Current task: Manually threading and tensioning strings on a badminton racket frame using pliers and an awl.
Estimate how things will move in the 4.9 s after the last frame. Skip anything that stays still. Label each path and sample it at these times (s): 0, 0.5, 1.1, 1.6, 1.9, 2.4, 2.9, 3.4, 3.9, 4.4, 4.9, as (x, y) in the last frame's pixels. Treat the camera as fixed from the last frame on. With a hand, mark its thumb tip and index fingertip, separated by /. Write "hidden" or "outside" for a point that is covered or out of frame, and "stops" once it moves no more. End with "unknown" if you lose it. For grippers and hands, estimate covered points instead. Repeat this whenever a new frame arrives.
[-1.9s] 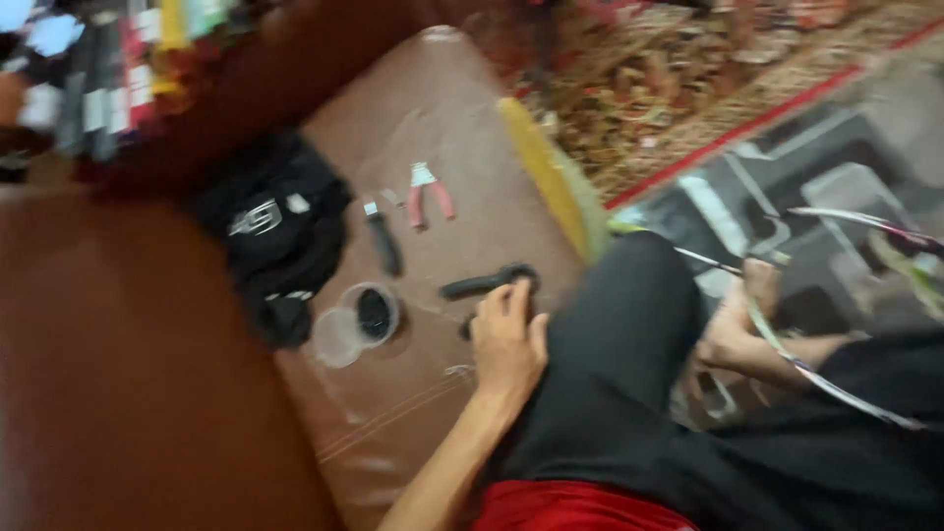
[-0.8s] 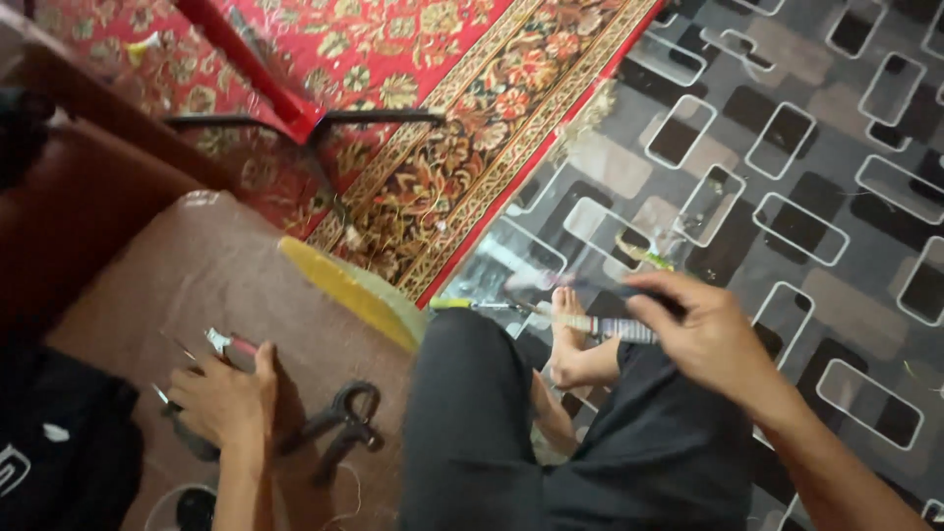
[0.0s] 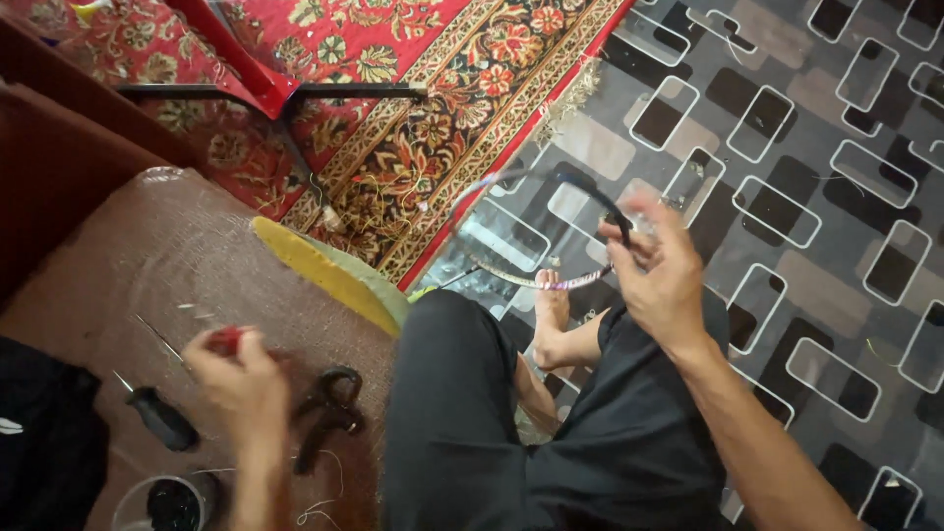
unstrung badminton racket: (524, 236) (555, 236) (543, 253) (545, 254) (544, 254) (547, 257) (549, 262) (551, 261) (556, 245) (555, 243) (570, 264)
red-handled cutting pliers: (224, 342) (531, 341) (618, 285) (623, 284) (623, 284) (624, 292) (632, 299) (586, 322) (456, 344) (194, 346) (204, 358)
left hand: (248, 339)/(225, 333) (552, 349)/(538, 341) (638, 329)/(639, 299) (637, 325)/(640, 299) (640, 323)/(639, 306) (643, 297)/(619, 320) (647, 303)/(628, 330) (607, 310)/(599, 330) (474, 338)/(455, 344) (262, 340)/(204, 338) (493, 317)/(462, 287)
right hand: (609, 246)/(620, 207) (629, 246)/(637, 201) (648, 254)/(644, 231) (641, 254)/(638, 232) (641, 254)/(636, 230) (642, 263)/(637, 242) (645, 271)/(641, 253) (642, 262)/(635, 244) (635, 259)/(635, 249) (617, 238)/(608, 241) (576, 274)/(607, 259)

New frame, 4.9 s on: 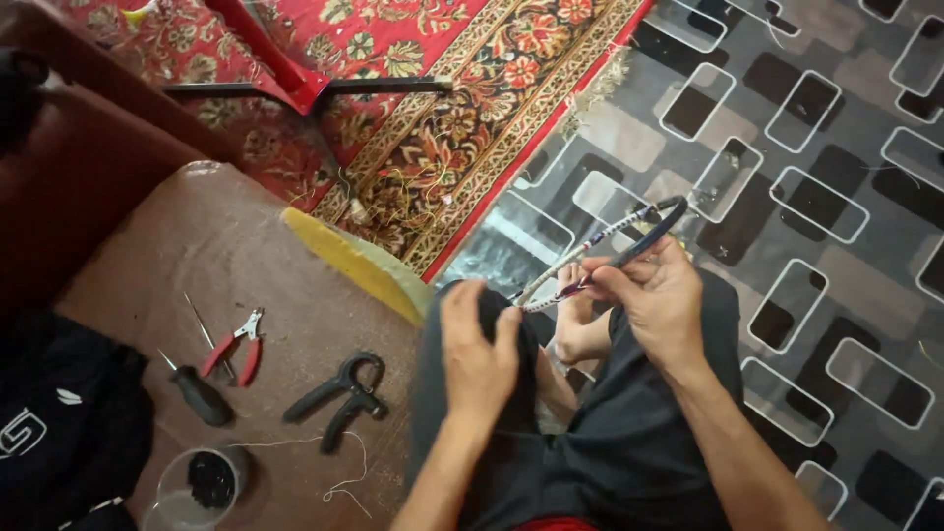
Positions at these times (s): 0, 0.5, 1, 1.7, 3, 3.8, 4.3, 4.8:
unstrung badminton racket: (593, 258) (616, 292) (536, 299) (498, 317) (504, 298) (528, 309) (531, 311) (538, 318)
black-handled awl: (199, 394) (199, 394) (199, 394) (199, 394) (159, 385) (504, 443) (510, 437) (524, 431)
left hand: (513, 309)/(483, 280) (634, 365)/(617, 381) (498, 278)/(511, 275) (485, 283)/(487, 285) (169, 408)/(135, 407) (507, 471)/(498, 416) (513, 459)/(505, 411) (513, 415)/(522, 441)
right hand: (599, 268)/(631, 253) (723, 220)/(667, 231) (565, 401)/(552, 378) (553, 387)/(540, 371) (526, 400)/(524, 397) (537, 406)/(528, 416) (538, 407)/(530, 416) (534, 424)/(547, 439)

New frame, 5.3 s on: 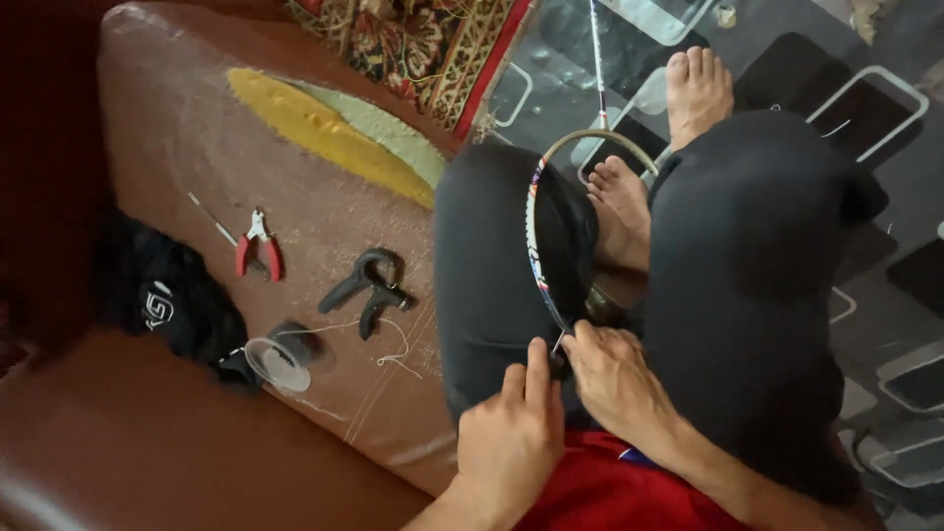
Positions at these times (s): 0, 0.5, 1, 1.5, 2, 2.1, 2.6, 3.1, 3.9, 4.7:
black-handled awl: (550, 364) (546, 342) (554, 333) (545, 323) (550, 321) (552, 321) (546, 339) (540, 368) (504, 403) (509, 407)
left hand: (554, 385)/(536, 340) (539, 353)/(563, 353) (554, 364)/(537, 323) (541, 337)/(550, 351) (556, 339)/(566, 329) (552, 339)/(571, 342) (551, 360)/(540, 329) (549, 370)/(561, 353) (514, 348)/(552, 379) (510, 354)/(542, 377)

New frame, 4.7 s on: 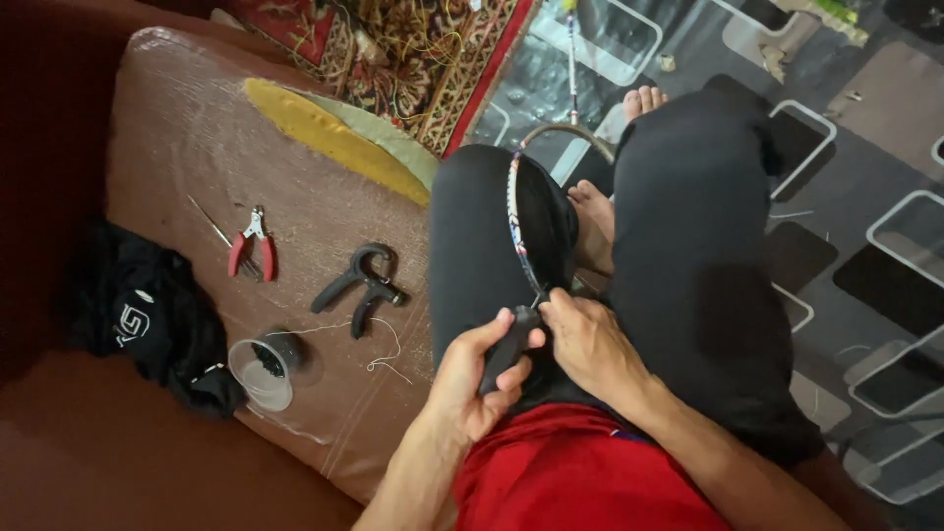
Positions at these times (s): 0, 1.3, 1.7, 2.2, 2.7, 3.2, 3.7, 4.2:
black-handled awl: (510, 345) (532, 310) (525, 321) (532, 302) (515, 335) (532, 302) stops
left hand: (506, 311)/(537, 332) (537, 321)/(524, 304) (529, 321)/(528, 294) (536, 309)/(521, 331) (525, 311)/(534, 299) (537, 312)/(524, 309) (532, 314)/(537, 297) (539, 305)/(541, 324)

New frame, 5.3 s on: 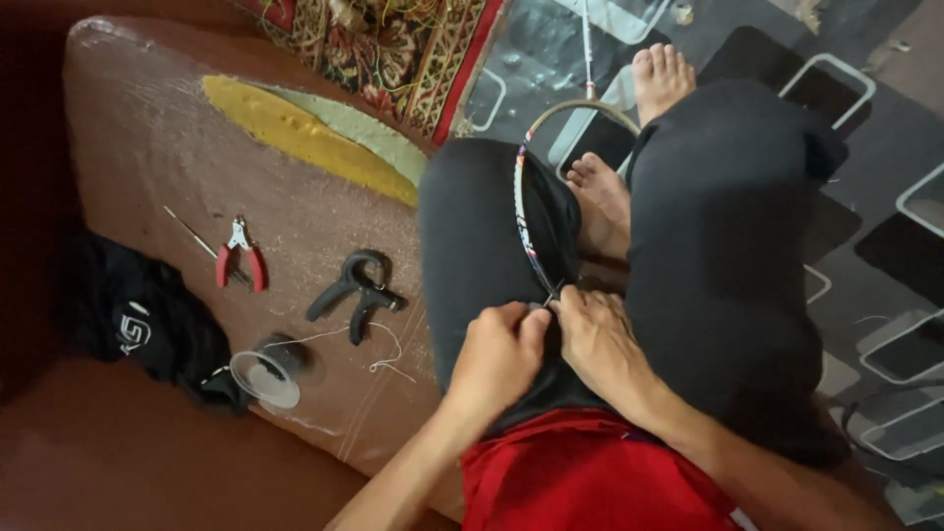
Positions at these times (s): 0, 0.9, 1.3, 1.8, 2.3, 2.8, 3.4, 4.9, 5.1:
unstrung badminton racket: (575, 174) (581, 184) (560, 169) (583, 206) (599, 162) (601, 168) (488, 178) (529, 194) (526, 195)
black-handled awl: (534, 314) (525, 366) (527, 347) (578, 317) (581, 340) (575, 353) (466, 362) (508, 400) (505, 396)
left hand: (543, 315)/(538, 330) (530, 338)/(551, 367) (537, 355)/(521, 363) (599, 314)/(599, 349) (588, 320)/(598, 339) (576, 347)/(586, 370) (477, 373)/(475, 356) (516, 415)/(497, 371) (515, 410)/(495, 365)
right hand: (553, 308)/(566, 316) (551, 323)/(569, 335) (550, 318)/(569, 329) (601, 275)/(578, 222) (634, 239)/(632, 280) (632, 231)/(638, 266) (600, 260)/(600, 274) (560, 314)/(560, 305) (554, 318)/(556, 309)

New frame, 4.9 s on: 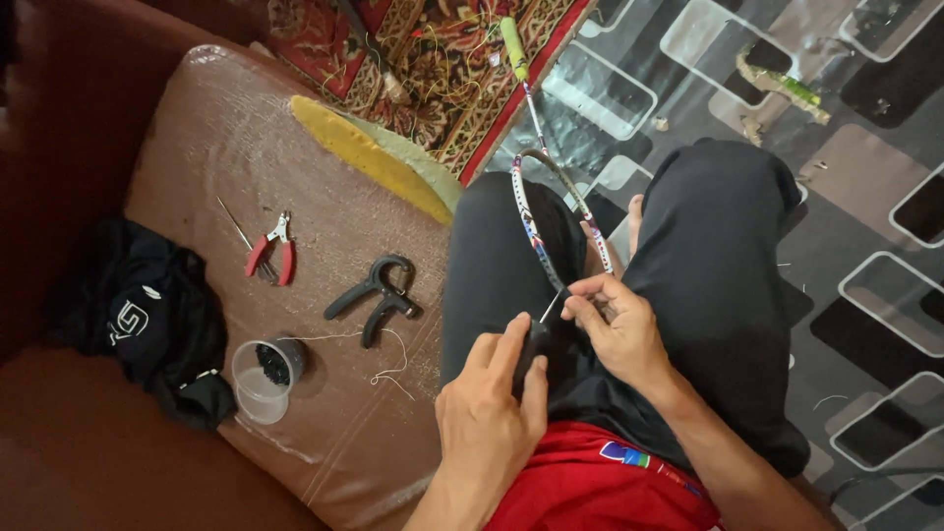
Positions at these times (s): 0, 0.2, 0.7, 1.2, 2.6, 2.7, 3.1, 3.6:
unstrung badminton racket: (553, 195) (551, 194) (575, 206) (600, 210) (585, 200) (589, 196) (591, 193) (646, 141)
black-handled awl: (533, 347) (529, 347) (546, 353) (562, 351) (579, 314) (581, 310) (584, 301) (792, 251)
left hand: (539, 363)/(525, 317) (537, 361)/(522, 317) (551, 378)/(539, 327) (568, 356)/(560, 342) (587, 324)/(568, 293) (589, 319)/(576, 299) (587, 300)/(584, 322) (589, 244)/(592, 244)
right hand: (572, 301)/(571, 296) (567, 303)/(567, 298) (585, 317)/(588, 312) (589, 337)/(599, 336) (585, 311)/(596, 324) (587, 309)/(597, 321) (586, 310)/(596, 321) (690, 226)/(663, 265)

